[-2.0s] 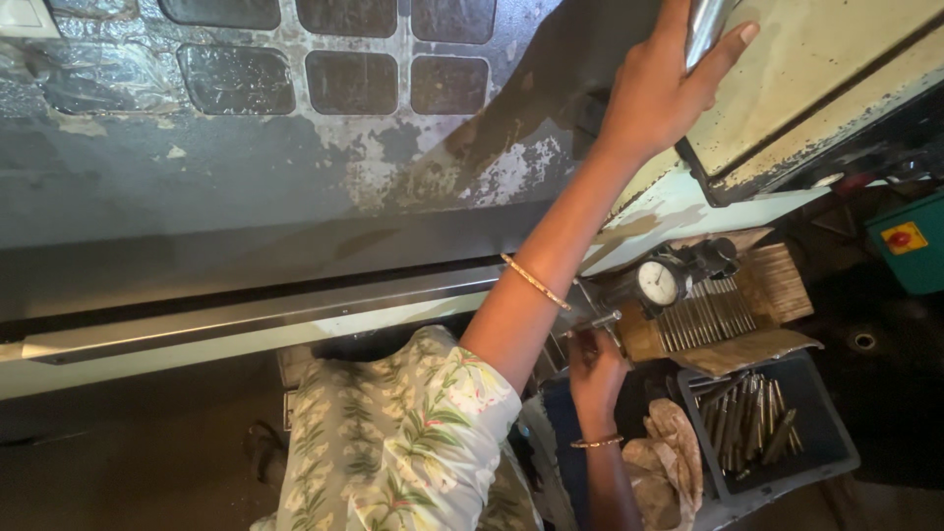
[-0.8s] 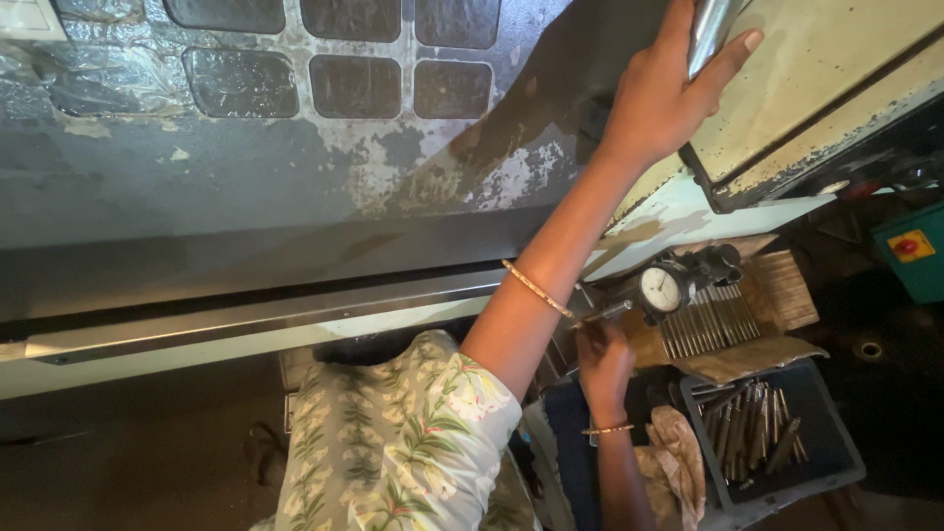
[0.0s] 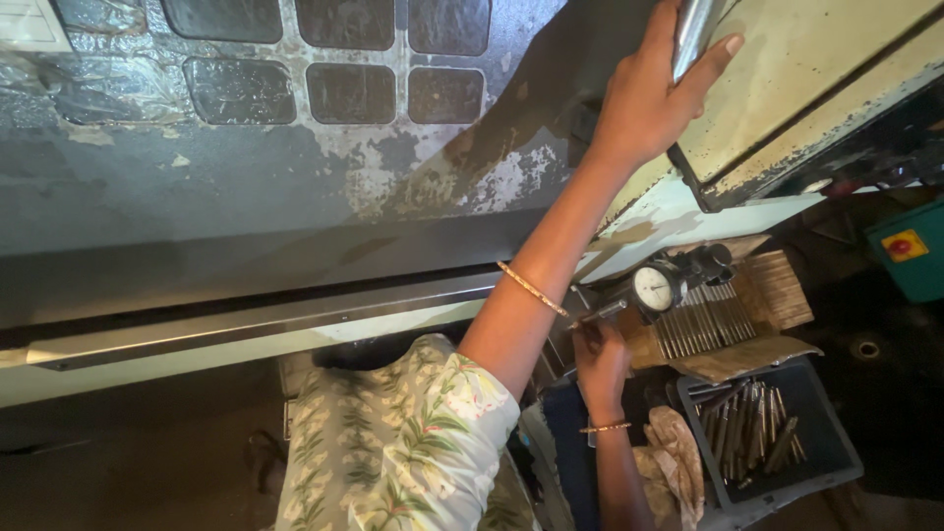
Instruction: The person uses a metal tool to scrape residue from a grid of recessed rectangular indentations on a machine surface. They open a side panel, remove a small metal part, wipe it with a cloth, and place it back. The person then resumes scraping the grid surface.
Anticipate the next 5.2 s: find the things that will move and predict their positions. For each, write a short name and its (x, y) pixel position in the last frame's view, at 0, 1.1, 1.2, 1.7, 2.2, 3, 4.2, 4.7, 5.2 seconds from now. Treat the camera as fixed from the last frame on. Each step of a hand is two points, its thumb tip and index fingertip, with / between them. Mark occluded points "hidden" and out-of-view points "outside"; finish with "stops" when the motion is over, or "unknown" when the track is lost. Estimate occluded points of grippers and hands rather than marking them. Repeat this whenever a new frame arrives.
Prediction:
shiny machined steel shaft: (599, 314) (593, 332) (593, 328) (597, 319) (600, 314) (653, 372) (612, 401) (483, 391) (443, 406)
small dark U-shaped snap gauge: hidden hidden hidden hidden hidden (598, 435) (564, 379) (469, 384) (438, 396)
left hand: (735, 46)/outside (733, 44)/(694, 25) (733, 43)/(695, 26) (733, 42)/(691, 32) (737, 45)/(697, 35) (676, 126)/(650, 83) (555, 380)/(560, 368) (447, 358)/(468, 365) (408, 364)/(431, 374)
right hand: (576, 330)/(582, 320) (570, 349)/(578, 341) (571, 345)/(577, 335) (574, 336)/(581, 325) (579, 330)/(585, 318) (644, 375)/(637, 374) (605, 413)/(611, 402) (495, 400)/(494, 386) (458, 409)/(457, 400)

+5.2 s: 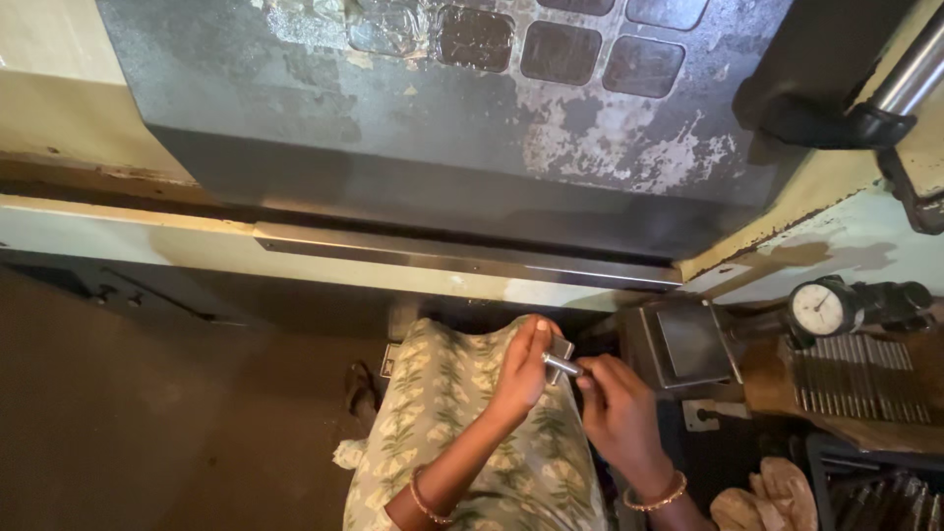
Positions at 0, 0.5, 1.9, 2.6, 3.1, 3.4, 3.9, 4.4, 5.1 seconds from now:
shiny machined steel shaft: (568, 367) (566, 361) (583, 392) (708, 485) (751, 495) (709, 472) (710, 438) (595, 370) (581, 380)
small dark U-shaped snap gauge: (559, 361) (553, 360) (594, 383) hidden hidden hidden hidden (705, 484) (705, 484)
flat light-grey notched snap gauge: (711, 414) (711, 414) (711, 414) (711, 414) (709, 417) (708, 427) (649, 398) (579, 363) (578, 374)
left hand: (541, 323)/(557, 340) (535, 324)/(550, 343) (582, 351)/(590, 372) (725, 452)/(719, 469) (698, 454)/(704, 424) (693, 440)/(690, 426) (689, 451)/(683, 438) (556, 335)/(569, 347) (562, 338)/(570, 363)
right hand: (582, 374)/(582, 367) (579, 365)/(573, 365) (602, 398)/(591, 417) (692, 470)/(679, 485) (717, 472)/(709, 487) (689, 463)/(690, 469) (694, 444)/(697, 439) (603, 382)/(605, 367) (587, 396)/(602, 378)

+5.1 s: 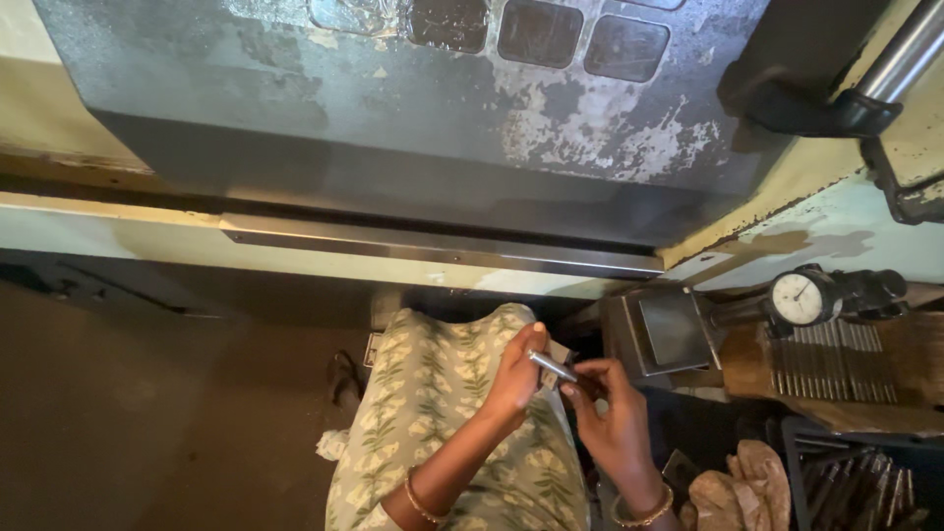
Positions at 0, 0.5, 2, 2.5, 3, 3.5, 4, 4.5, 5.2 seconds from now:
shiny machined steel shaft: (558, 369) (552, 369) (631, 367) (688, 329) (700, 321) (698, 320) (700, 320) (707, 317) (712, 313)
flat light-grey notched snap gauge: (555, 363) (552, 361) (509, 350) (429, 340) stops
left hand: (539, 327)/(546, 352) (536, 327)/(545, 352) (516, 328)/(514, 336) (423, 316)/(427, 332) stops
right hand: (564, 386)/(578, 366) (564, 383)/(579, 371) (606, 379)/(611, 376) (677, 332)/(681, 319) (686, 323)/(695, 312) (670, 329)/(683, 321) (674, 331)/(685, 333) (680, 326)/(692, 332) (686, 321)/(697, 327)

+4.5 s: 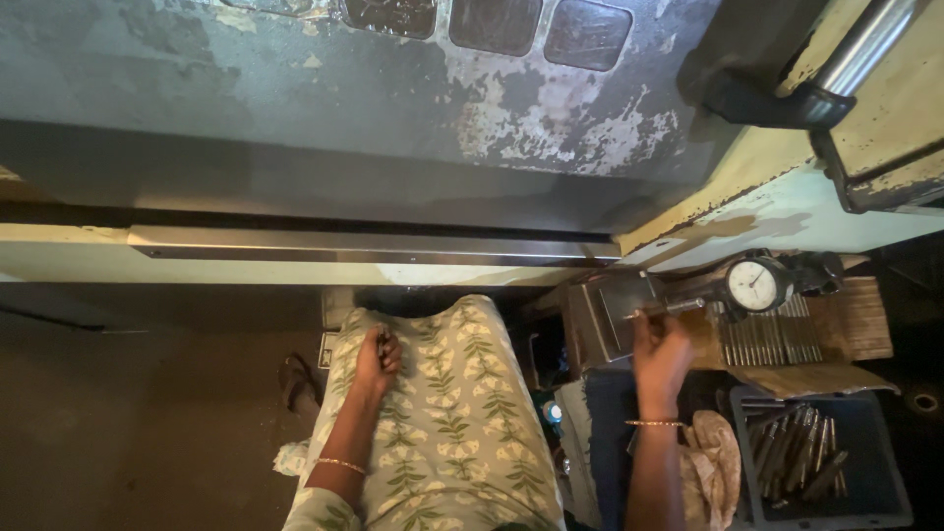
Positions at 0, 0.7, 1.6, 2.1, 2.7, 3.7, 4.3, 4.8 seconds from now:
shiny machined steel shaft: (667, 308) (671, 304) (667, 303) (797, 373) (855, 320) hidden (832, 344) (832, 344)
flat light-grey notched snap gauge: (385, 348) (385, 349) (382, 348) (384, 348) (386, 351) (387, 353) (595, 432) (621, 422)
left hand: (380, 321)/(385, 333) (381, 321)/(385, 334) (380, 317)/(383, 332) (381, 319)/(384, 335) (380, 320)/(388, 334) (379, 320)/(387, 335) (587, 424)/(586, 415) (605, 443)/(626, 416)
right hand: (639, 314)/(650, 319) (644, 309)/(654, 314) (654, 307)/(676, 289) (806, 374)/(803, 354) (835, 321)/(851, 319) (799, 342)/(823, 322) (683, 456)/(678, 414) (685, 426)/(690, 418)

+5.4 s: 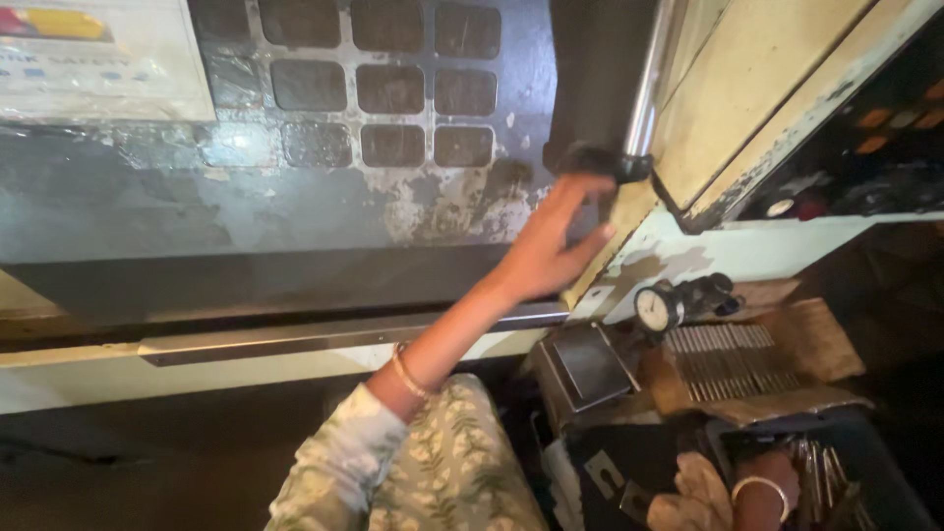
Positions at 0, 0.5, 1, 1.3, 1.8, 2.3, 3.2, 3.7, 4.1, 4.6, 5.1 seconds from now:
dark steel rod with shiny tip: hidden hidden (852, 404) (777, 131) (648, 4) (643, 7) (635, 21) (633, 24) (631, 27) (632, 13) (628, 14)
left hand: (609, 234)/(608, 185) (650, 127)/(628, 93) (646, 152)/(626, 138) (650, 146)/(624, 141) (633, 199)/(616, 162) (625, 200)/(614, 154) (622, 203)/(614, 159) (618, 203)/(610, 156) (618, 204)/(609, 158) (624, 196)/(613, 148) (622, 197)/(615, 147)
right hand: (725, 448)/(757, 442) (746, 444)/(764, 448) (887, 420)/(868, 402) (720, 109)/(715, 78) (650, 19)/outside (642, 25)/outside (637, 31)/(640, 7) (635, 34)/(636, 14) (634, 38)/(633, 14) (634, 27)/(639, 2) (630, 29)/outside

